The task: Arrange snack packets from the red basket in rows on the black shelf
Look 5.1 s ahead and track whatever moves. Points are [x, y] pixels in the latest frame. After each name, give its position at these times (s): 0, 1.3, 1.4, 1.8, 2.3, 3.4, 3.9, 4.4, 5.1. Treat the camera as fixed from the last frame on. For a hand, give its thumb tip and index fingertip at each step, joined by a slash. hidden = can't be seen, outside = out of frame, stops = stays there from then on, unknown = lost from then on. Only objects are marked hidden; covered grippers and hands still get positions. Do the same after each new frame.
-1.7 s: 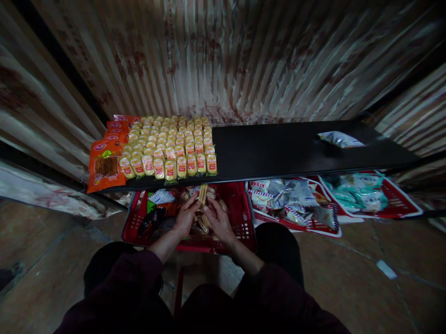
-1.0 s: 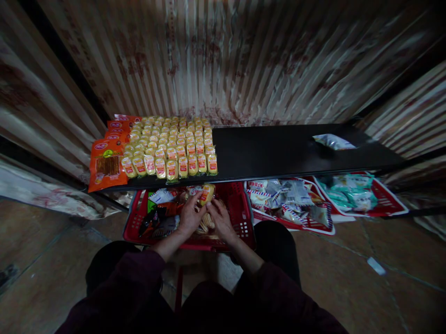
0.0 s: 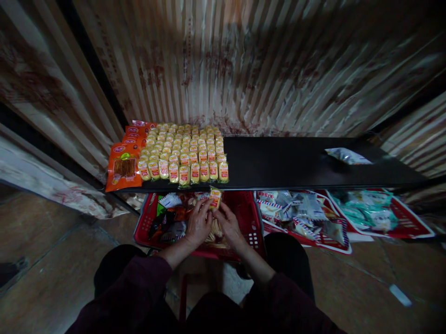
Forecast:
yellow snack packet with red label: [215, 198] [205, 188] [205, 188] [207, 184] [205, 181] [206, 178] stops
left hand: [209, 212]/[214, 200] [198, 203]/[205, 192] [197, 203]/[204, 192] [199, 201]/[205, 189] [198, 198]/[204, 186] [198, 196]/[203, 182] [198, 195]/[203, 181] [198, 193]/[204, 180] [203, 189]/[207, 181]
right hand: [214, 209]/[212, 200] [205, 197]/[205, 189] [204, 196]/[204, 189] [206, 193]/[206, 184] [207, 189]/[207, 181] [206, 185]/[207, 181] [207, 184]/[210, 178] [208, 183]/[209, 176] [210, 185]/[210, 176]

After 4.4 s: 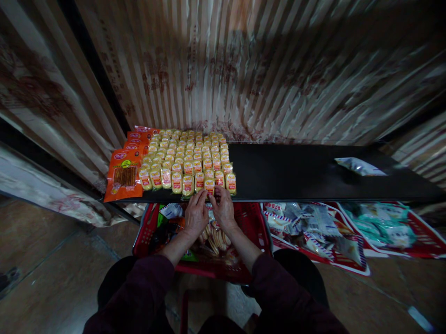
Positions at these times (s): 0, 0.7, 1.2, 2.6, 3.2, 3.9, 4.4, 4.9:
yellow snack packet with red label: [210, 186] [211, 187] [211, 185] [211, 184] [210, 180] [210, 177] stops
left hand: [202, 205]/[208, 191] [207, 202]/[212, 192] [209, 202]/[212, 192] [214, 195]/[212, 183] [214, 191]/[213, 179] [213, 186]/[212, 177] stops
right hand: [212, 194]/[214, 187] [215, 197]/[215, 187] [218, 197]/[219, 187] [225, 181]/[233, 167] [218, 181]/[226, 166] unknown

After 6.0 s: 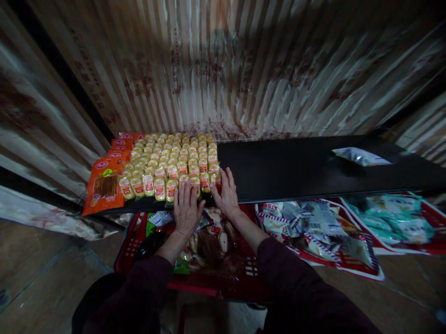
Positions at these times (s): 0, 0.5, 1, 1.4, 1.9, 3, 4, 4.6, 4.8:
left hand: [203, 201]/[196, 185] [209, 231]/[215, 218] [195, 245]/[196, 241] [194, 245]/[195, 241] [199, 247]/[201, 242] [205, 249]/[206, 240] [199, 246]/[200, 241] [203, 248]/[204, 242] [204, 246]/[204, 241]
right hand: [213, 184]/[221, 170] [219, 209]/[218, 193] [216, 243]/[211, 235] [216, 242]/[211, 237] [215, 237]/[211, 231] [212, 235]/[209, 231] [212, 240]/[210, 237] [217, 233]/[214, 234] [220, 235]/[219, 236]

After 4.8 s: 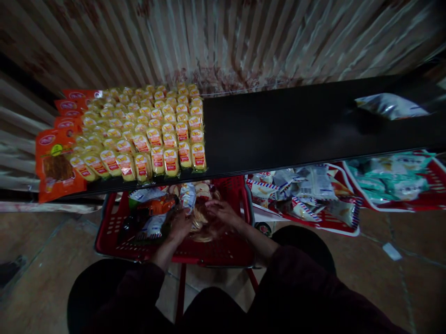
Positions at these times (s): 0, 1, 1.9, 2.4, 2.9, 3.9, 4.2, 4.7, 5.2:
white snack packet with striped edges: [187, 197] [188, 200] [191, 201] [194, 198] [197, 202] [201, 198] stops
clear packet of round biscuits: [201, 220] [207, 228] [205, 223] [209, 220] [214, 229] [222, 231] [221, 228] stops
left hand: [191, 216]/[192, 211] [190, 220]/[192, 218] [196, 218]/[198, 220] [203, 212]/[203, 215] [204, 222]/[205, 223] [218, 225]/[213, 224] [214, 226]/[212, 225] [215, 221]/[213, 219] [209, 215]/[205, 209]
right hand: [205, 208]/[205, 207] [213, 221]/[210, 221] [220, 230]/[216, 227] [229, 227]/[220, 225] [243, 250]/[232, 243] [265, 252]/[249, 242] [270, 239]/[252, 235] [264, 224]/[247, 223] [252, 229]/[240, 228]

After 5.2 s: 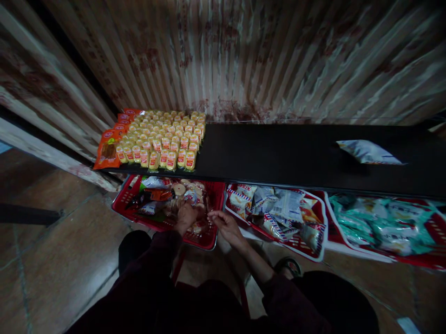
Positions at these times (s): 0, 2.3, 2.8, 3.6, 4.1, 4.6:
left hand: [194, 209]/[192, 205] [186, 219]/[189, 219] [186, 222]/[189, 220] [190, 213]/[193, 211] stops
right hand: [212, 215]/[208, 217] [178, 199]/[176, 188] [168, 204]/[162, 198] [199, 195]/[198, 188] [196, 194]/[196, 194] [196, 195]/[197, 196]

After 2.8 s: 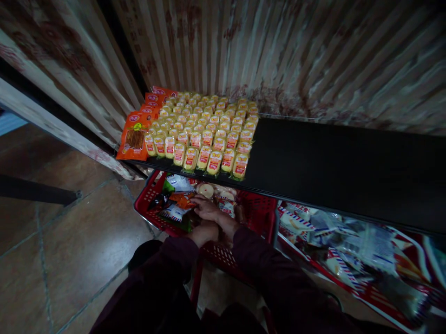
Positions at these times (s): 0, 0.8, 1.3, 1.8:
left hand: [217, 237]/[220, 233] [225, 228]/[226, 223] [226, 223]/[227, 221] [226, 227]/[227, 225]
right hand: [196, 210]/[189, 201] [234, 205]/[231, 196] [230, 202]/[229, 202] [230, 203]/[230, 205]

